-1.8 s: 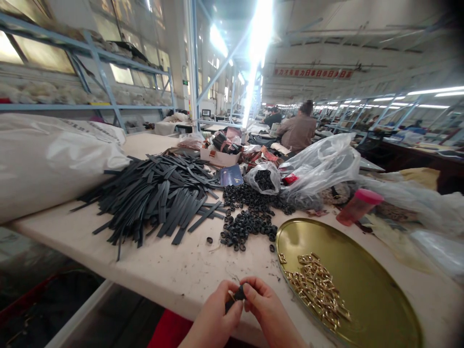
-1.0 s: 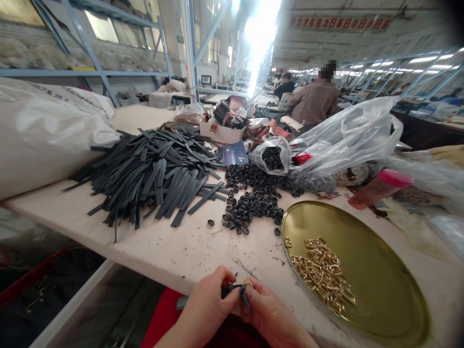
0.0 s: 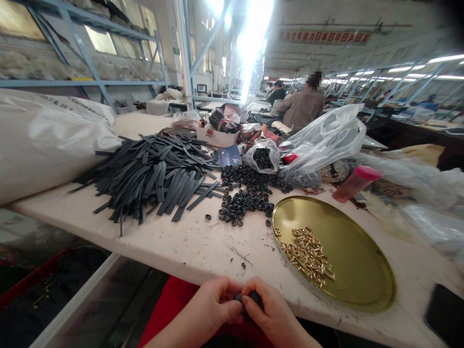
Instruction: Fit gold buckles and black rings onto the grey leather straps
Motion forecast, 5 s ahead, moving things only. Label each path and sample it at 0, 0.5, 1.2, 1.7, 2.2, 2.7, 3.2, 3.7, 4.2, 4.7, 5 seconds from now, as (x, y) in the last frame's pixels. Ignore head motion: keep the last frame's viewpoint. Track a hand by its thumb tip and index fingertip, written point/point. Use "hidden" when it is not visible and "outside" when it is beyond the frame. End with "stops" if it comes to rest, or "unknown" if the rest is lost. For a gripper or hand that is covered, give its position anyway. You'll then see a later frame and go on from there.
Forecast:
grey leather strap with gold buckle: (246, 301) (244, 283) (211, 258) stops
grey leather strap: hidden hidden (209, 187) (197, 193) (227, 268) (236, 260) (232, 240) (246, 247) (244, 258) (242, 272) (244, 266)
gold buckle: hidden hidden hidden hidden hidden hidden hidden (273, 224) (259, 250) (249, 263) (236, 269)
black ring: hidden hidden hidden hidden (245, 233) (241, 257) hidden hidden hidden hidden hidden
left hand: (240, 311)/(246, 297) (238, 292)/(242, 299) (208, 193)/(205, 190) (199, 204)/(199, 200) (232, 255)/(236, 266) (232, 262)/(234, 261) (233, 237)/(230, 254) (246, 248)/(243, 260) (239, 264)/(244, 276) (238, 276)/(243, 287) (241, 275)/(242, 283)
right hand: (243, 298)/(242, 302) (250, 276)/(242, 282) (244, 235)/(242, 239) (241, 222)/(239, 220) (247, 230)/(242, 228) (233, 263)/(231, 256) (281, 229)/(278, 227) (272, 228)/(270, 225) (263, 250)/(261, 244) (251, 264)/(251, 259) (242, 270)/(241, 272)

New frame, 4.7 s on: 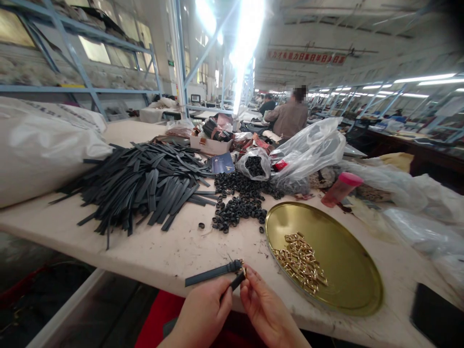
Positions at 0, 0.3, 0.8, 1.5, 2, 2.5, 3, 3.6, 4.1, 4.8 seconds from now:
grey leather strap: (236, 282) (237, 273) (234, 271) (235, 248) (232, 245) (229, 280) (227, 284) (224, 267) (230, 290) (244, 346)
gold buckle: (244, 273) (230, 279) (229, 280) (230, 262) hidden hidden hidden (240, 265) (248, 285) (254, 324)
black ring: hidden hidden hidden hidden (241, 246) (237, 275) hidden hidden hidden hidden
left hand: (232, 287)/(237, 298) (235, 285)/(236, 294) (235, 281)/(232, 292) (238, 262)/(239, 268) (232, 252)/(231, 264) (235, 282)/(237, 288) (233, 284)/(230, 277) (234, 289)/(233, 275) (229, 312)/(236, 285) outside/(252, 316)
right hand: (245, 273)/(246, 268) (236, 280)/(235, 283) (234, 281)/(236, 285) (253, 241)/(253, 247) (243, 242)/(245, 248) (240, 276)/(236, 271) (243, 272)/(234, 276) (238, 267)/(238, 280) (236, 289)/(238, 289) (242, 328)/(241, 333)

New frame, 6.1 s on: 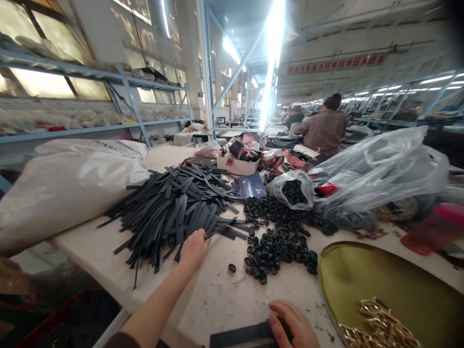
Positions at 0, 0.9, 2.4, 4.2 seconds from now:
grey leather strap: (207, 235) (250, 344) outside outside
black ring: hidden (265, 277) outside hidden
left hand: (210, 242)/(208, 243) outside/(261, 339) outside outside
right hand: (276, 314)/(274, 301) (267, 282)/(265, 290) outside (354, 308)/(355, 315)

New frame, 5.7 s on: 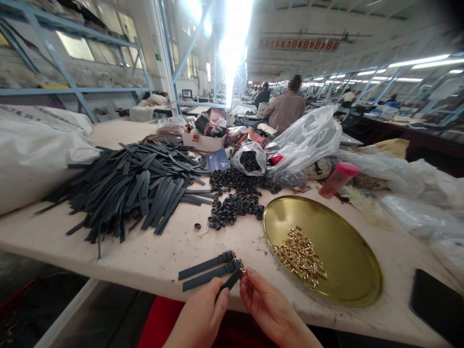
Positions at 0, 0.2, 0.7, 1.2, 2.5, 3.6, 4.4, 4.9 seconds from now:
grey leather strap: (231, 281) (233, 284) (237, 284) (238, 294) (221, 243) (229, 272) (230, 270) (226, 270)
gold buckle: (244, 272) (239, 274) (232, 288) (232, 302) hidden hidden (224, 270) (221, 272)
black ring: hidden hidden hidden hidden (234, 219) (233, 267) hidden hidden
left hand: (229, 290)/(233, 296) (231, 288)/(236, 300) (237, 291)/(233, 300) (236, 307)/(232, 314) (222, 242)/(222, 251) (233, 271)/(234, 281) (228, 278)/(232, 262) (225, 277)/(229, 259)
right hand: (247, 273)/(248, 271) (242, 269)/(241, 268) (237, 284)/(237, 288) (240, 286)/(239, 297) (234, 215)/(237, 219) (234, 269)/(231, 263) (227, 269)/(224, 270) (235, 257)/(233, 265)

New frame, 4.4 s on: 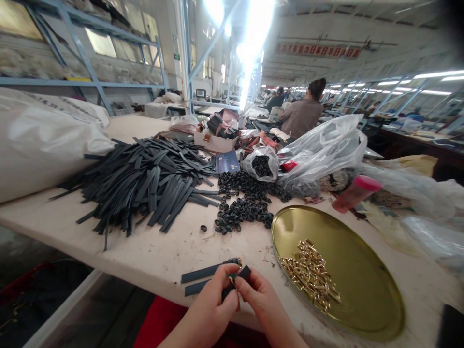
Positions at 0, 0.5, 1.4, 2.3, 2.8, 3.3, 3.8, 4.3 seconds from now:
grey leather strap: (237, 280) (232, 280) (239, 284) (240, 293) (235, 291) (239, 320) outside (239, 330)
gold buckle: (231, 280) (227, 281) hidden (231, 290) (245, 279) (260, 314) (264, 342) hidden
black ring: hidden hidden (243, 280) (241, 293) hidden hidden hidden hidden
left hand: (234, 289)/(240, 272) (231, 288)/(236, 268) (238, 285)/(239, 298) (237, 291)/(231, 282) (238, 293)/(233, 293) (241, 325)/(240, 314) outside (246, 325)/outside
right hand: (235, 280)/(230, 280) (244, 267)/(240, 275) (246, 274)/(238, 270) (245, 283)/(235, 280) (241, 278)/(240, 291) (244, 313)/(243, 318) (248, 337)/(239, 336) (244, 311)/(232, 306)

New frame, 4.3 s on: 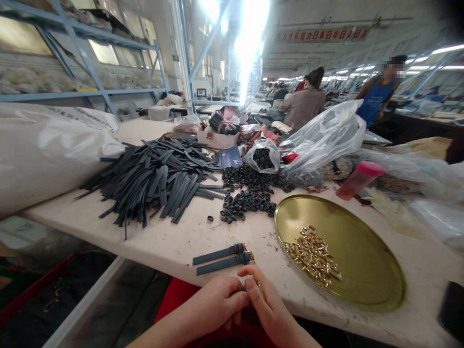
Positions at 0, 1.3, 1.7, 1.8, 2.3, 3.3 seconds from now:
grey leather strap: hidden hidden hidden hidden (185, 190) (210, 255)

